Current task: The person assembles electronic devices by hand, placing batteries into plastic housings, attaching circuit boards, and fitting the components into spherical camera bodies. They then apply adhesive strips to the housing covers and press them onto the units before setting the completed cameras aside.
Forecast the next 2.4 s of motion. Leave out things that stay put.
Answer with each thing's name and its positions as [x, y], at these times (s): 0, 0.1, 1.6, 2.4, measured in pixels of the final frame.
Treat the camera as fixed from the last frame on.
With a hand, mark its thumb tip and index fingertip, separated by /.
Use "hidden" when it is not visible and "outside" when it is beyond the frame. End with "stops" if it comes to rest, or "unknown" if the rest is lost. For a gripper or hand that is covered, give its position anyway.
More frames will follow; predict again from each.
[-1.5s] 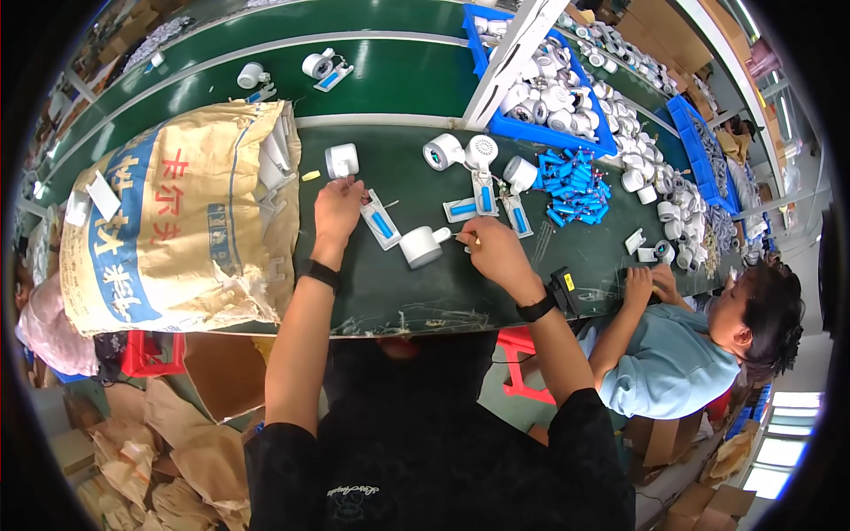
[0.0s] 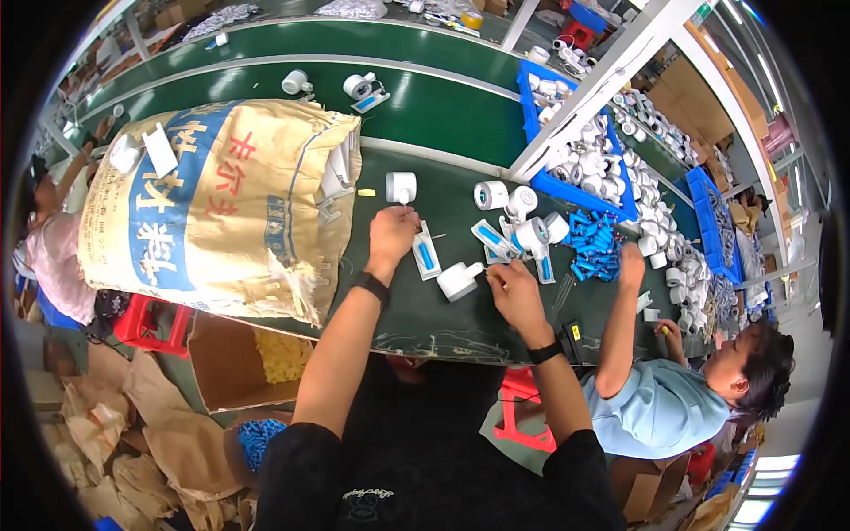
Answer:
white camera body with battery housing: [401, 190] [401, 191] [413, 146] [387, 94]
white camera body with battery housing: [445, 271] [445, 271] [448, 164] [444, 113]
small thin hand tool: [494, 275] [494, 276] [485, 147] [552, 186]
left hand: [413, 214]/[412, 211] [413, 215]/[412, 213] [407, 92]/[416, 119] [443, 121]/[432, 115]
right hand: [492, 279]/[491, 274] [492, 280]/[491, 275] [466, 153]/[467, 150] [534, 173]/[538, 164]

